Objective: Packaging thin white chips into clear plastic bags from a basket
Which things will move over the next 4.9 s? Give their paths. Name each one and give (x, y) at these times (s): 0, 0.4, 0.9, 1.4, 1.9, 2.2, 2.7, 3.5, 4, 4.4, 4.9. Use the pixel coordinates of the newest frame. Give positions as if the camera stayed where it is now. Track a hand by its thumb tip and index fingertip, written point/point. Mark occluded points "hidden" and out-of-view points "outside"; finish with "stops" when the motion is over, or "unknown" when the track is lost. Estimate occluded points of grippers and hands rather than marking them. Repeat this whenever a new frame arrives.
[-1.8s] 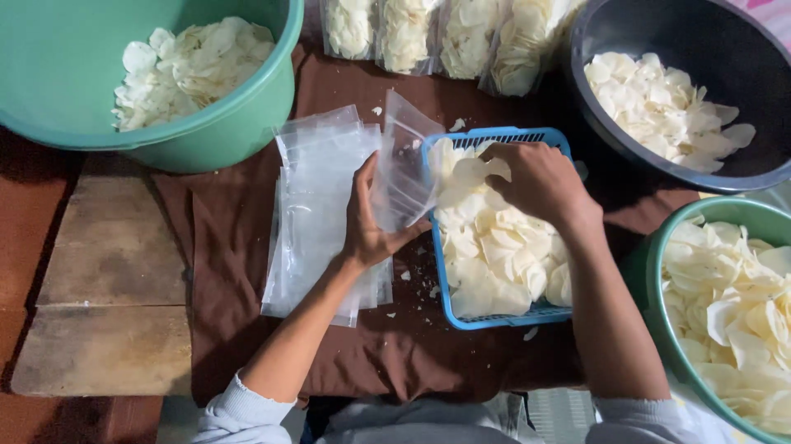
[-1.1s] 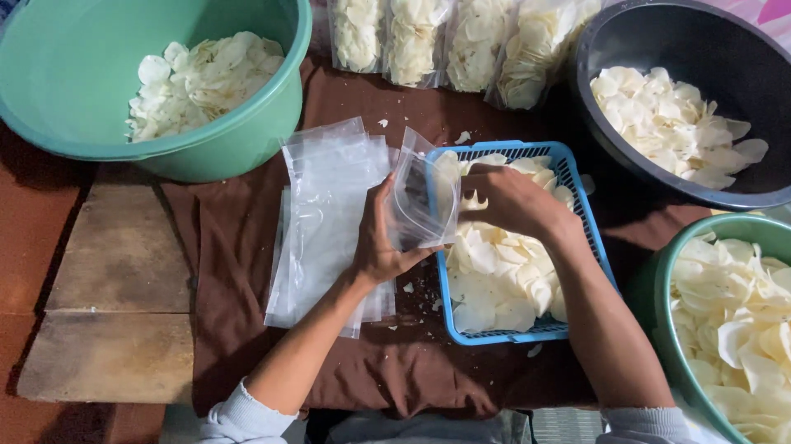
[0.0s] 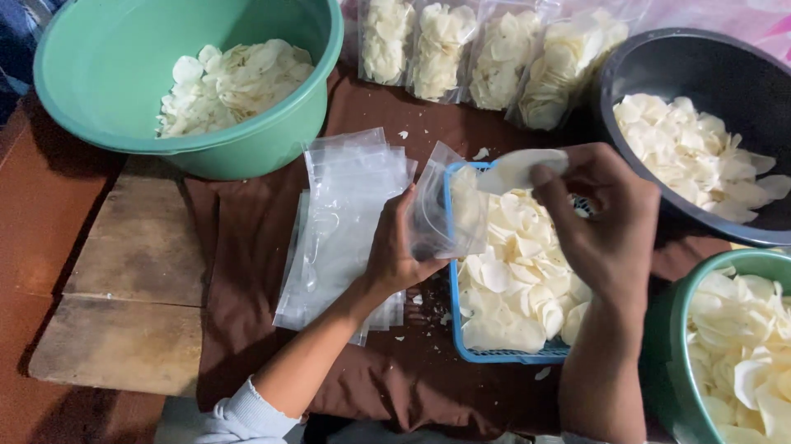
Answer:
thin white chip: (522, 169) (490, 171) hidden hidden hidden hidden hidden hidden hidden hidden hidden
thin white chip: hidden hidden hidden hidden (509, 188) (525, 163) (475, 194) hidden hidden hidden hidden
thin white chip: hidden hidden hidden hidden hidden hidden hidden hidden hidden (541, 163) (490, 175)
right hand: (534, 179)/(552, 173) (515, 180)/(514, 150) (539, 187)/(535, 174) (516, 223)/(515, 223) (527, 199)/(529, 191) (538, 180)/(547, 174) (495, 189)/(489, 184) (540, 195)/(553, 172) (528, 216)/(528, 219) (545, 164)/(549, 195) (488, 185)/(501, 194)

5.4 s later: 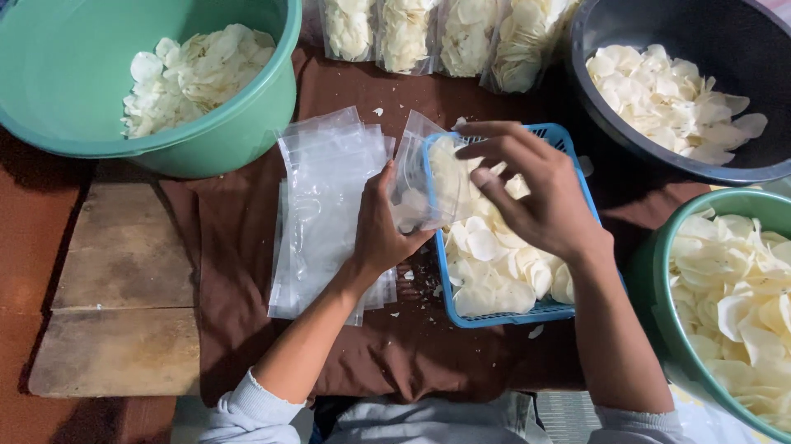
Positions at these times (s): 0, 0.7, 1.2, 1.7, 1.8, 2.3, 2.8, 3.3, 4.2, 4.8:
clear plastic zip bag: (426, 176) (398, 172) (413, 176) (420, 174) (421, 175) (424, 179) stops
thin white chip: hidden hidden hidden (474, 165) (473, 164) (456, 154) (436, 178) hidden hidden hidden
right hand: (469, 163)/(461, 155) (444, 180)/(459, 172) (486, 181)/(479, 159) (491, 163)/(492, 158) (494, 170)/(493, 155) (483, 143)/(491, 134) (473, 154)/(471, 145) (486, 194)/(486, 164) (487, 206)/(486, 207) (501, 142)/(506, 157)

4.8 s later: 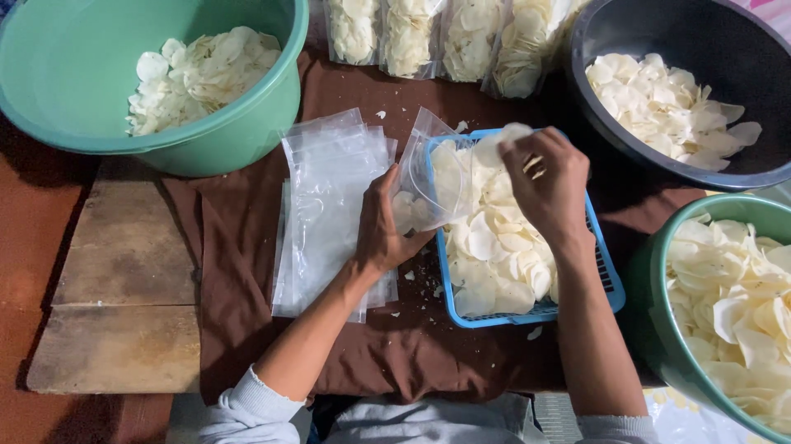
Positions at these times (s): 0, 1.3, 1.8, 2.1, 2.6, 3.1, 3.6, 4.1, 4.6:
thin white chip: hidden hidden (473, 157) (481, 128) hidden hidden hidden hidden hidden
right hand: (504, 141)/(509, 156) (459, 185)/(461, 170) (493, 162)/(491, 153) (503, 137)/(508, 117) (494, 152)/(493, 147) (477, 184)/(470, 169) (474, 181)/(478, 182) (484, 139)/(481, 119) (512, 130)/(525, 108)

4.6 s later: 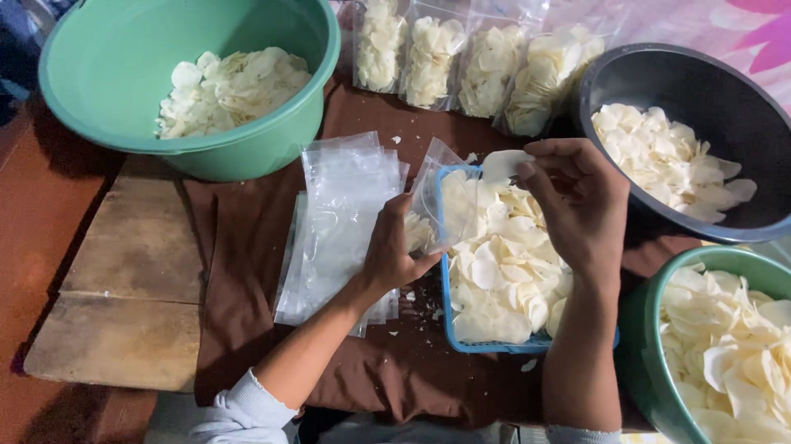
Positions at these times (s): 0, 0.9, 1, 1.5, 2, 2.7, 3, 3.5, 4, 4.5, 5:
thin white chip: hidden hidden hidden hidden (520, 229) (513, 172) hidden hidden hidden hidden hidden
thin white chip: hidden hidden hidden hidden hidden hidden hidden hidden (489, 197) (493, 163) hidden
right hand: (519, 168)/(533, 149) (507, 182)/(504, 155) (523, 180)/(528, 145) (552, 245)/(544, 223) (553, 242)/(545, 237) (526, 181)/(537, 148) (476, 194)/(477, 188) (490, 197)/(487, 180) (502, 200)/(501, 200) (512, 172)/(513, 157) (489, 180)/(489, 169)

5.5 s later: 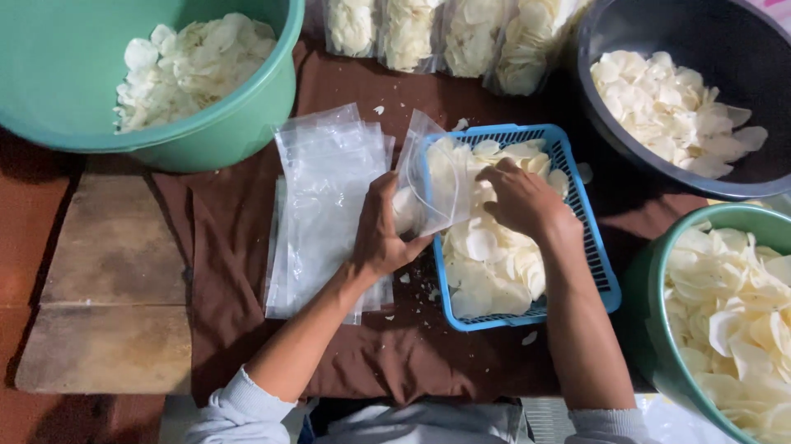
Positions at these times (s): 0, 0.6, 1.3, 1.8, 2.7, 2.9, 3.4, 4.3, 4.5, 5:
clear plastic zip bag: (431, 176) (425, 177) (431, 178) (400, 183) (418, 178) (422, 176) (424, 176) (424, 181) (419, 176) (424, 170)
thin white chip: hidden hidden hidden hidden hidden hidden (515, 125) (435, 170) hidden hidden
left hand: (439, 232)/(405, 174) (436, 230)/(403, 173) (440, 232)/(403, 175) (436, 226)/(385, 172) (435, 225)/(395, 173) (434, 226)/(395, 172) (432, 225)/(396, 172) (432, 228)/(398, 174) (432, 227)/(394, 175) (441, 225)/(397, 167)
right hand: (485, 206)/(481, 182) (512, 176)/(511, 177) (461, 152)/(459, 151) (500, 212)/(499, 192) (499, 180)/(498, 174) (503, 180)/(505, 167) (512, 138)/(521, 112) (448, 164)/(459, 156) (478, 149)/(486, 132) (506, 304)/(481, 217)

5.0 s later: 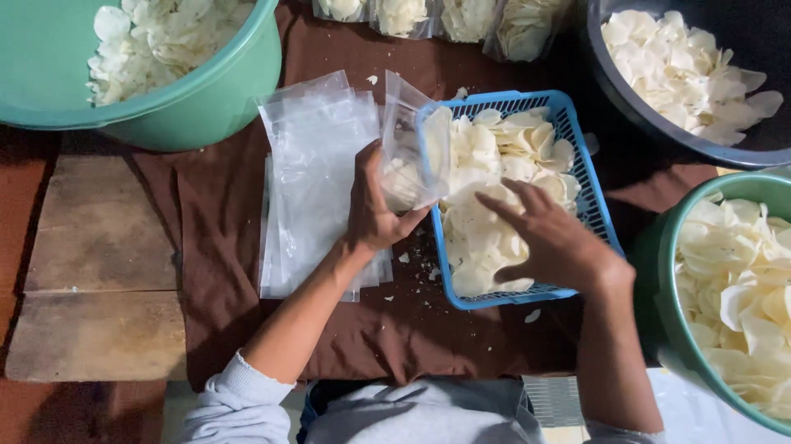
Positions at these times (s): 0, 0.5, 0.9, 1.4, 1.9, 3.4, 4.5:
right hand: (504, 282)/(476, 193) (481, 216)/(475, 187) (497, 149)/(497, 151) (494, 131)/(485, 112) (481, 113)/(473, 106) (461, 133)/(468, 117) (461, 257)/(459, 203)

